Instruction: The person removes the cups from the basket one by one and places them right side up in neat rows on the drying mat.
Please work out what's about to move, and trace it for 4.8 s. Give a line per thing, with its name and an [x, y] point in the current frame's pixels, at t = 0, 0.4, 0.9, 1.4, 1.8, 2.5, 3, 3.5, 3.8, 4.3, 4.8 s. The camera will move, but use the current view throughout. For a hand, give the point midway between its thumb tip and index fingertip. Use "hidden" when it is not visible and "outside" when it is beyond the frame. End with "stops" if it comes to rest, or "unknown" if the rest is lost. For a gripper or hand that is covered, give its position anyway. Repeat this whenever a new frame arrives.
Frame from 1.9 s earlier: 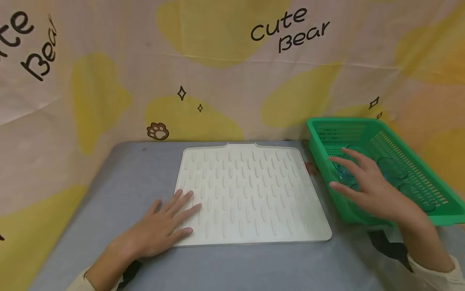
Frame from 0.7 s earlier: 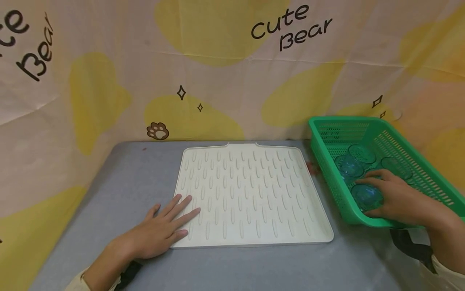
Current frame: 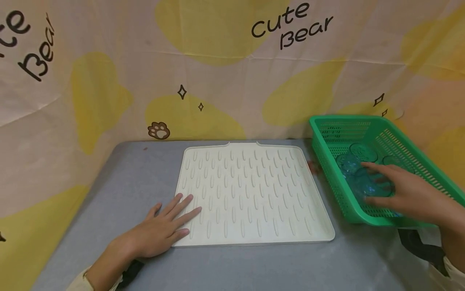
clear blue cup: [369, 185] [367, 179] [369, 168] [341, 160] [307, 161] [246, 160] [221, 160] [211, 161] stops
right hand: [360, 182] [360, 174] [364, 162] [337, 152] [300, 154] [239, 155] [212, 154] [206, 155] [206, 155] [219, 152] [254, 166]

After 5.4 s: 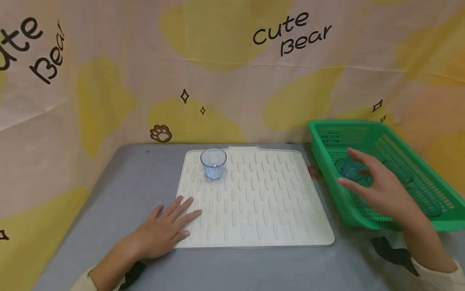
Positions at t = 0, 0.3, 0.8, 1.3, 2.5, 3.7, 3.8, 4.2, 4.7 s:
clear blue cup: [378, 189] [378, 189] [378, 189] [376, 190] [378, 183] [367, 171] [364, 170] [346, 167] [312, 168]
right hand: [342, 165] [369, 164] [372, 178] [373, 187] [374, 178] [366, 166] [363, 165] [345, 162] [308, 164]

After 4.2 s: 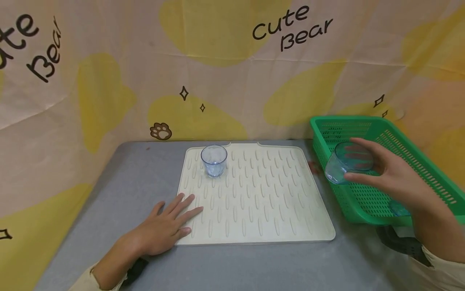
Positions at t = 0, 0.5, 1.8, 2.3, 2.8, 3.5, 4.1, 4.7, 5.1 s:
clear blue cup: [348, 162] [314, 164] [254, 161] [245, 161] stops
right hand: [347, 158] [310, 160] [249, 156] [239, 156] [238, 157] [257, 159] [289, 167] [356, 169] [414, 180]

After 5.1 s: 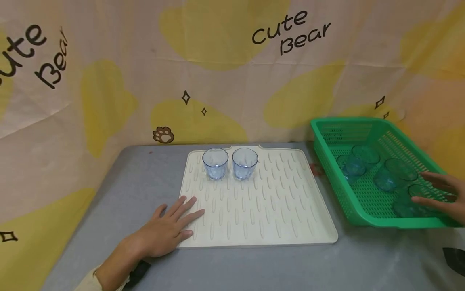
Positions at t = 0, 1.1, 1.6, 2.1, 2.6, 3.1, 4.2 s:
clear blue cup: [418, 202] [395, 200] [386, 197] [386, 193] [392, 181] [389, 176] [342, 159]
right hand: [416, 181] [393, 191] [384, 190] [382, 187] [385, 172] [386, 168] [340, 152]

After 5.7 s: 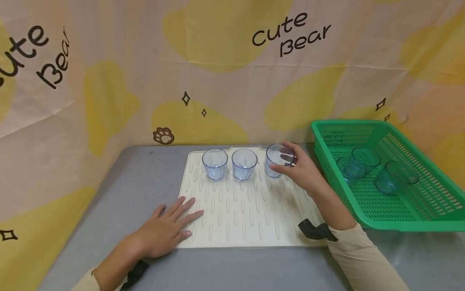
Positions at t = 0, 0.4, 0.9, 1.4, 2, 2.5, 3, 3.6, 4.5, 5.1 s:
clear blue cup: [396, 177] [396, 177] [396, 177] [396, 177] [396, 177] [396, 178] [394, 182] [390, 188] [395, 178] [378, 176]
right hand: [275, 153] [269, 158] [268, 158] [297, 155] [386, 168] [397, 182] [391, 176] [387, 185] [392, 171] [377, 170]

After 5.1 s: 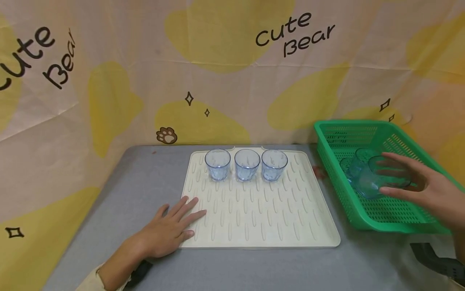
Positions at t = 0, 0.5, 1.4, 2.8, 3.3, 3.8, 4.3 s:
clear blue cup: [382, 177] [373, 177] [324, 179] [221, 186] [215, 193] stops
right hand: [381, 172] [371, 172] [319, 174] [215, 184] [209, 191] stops

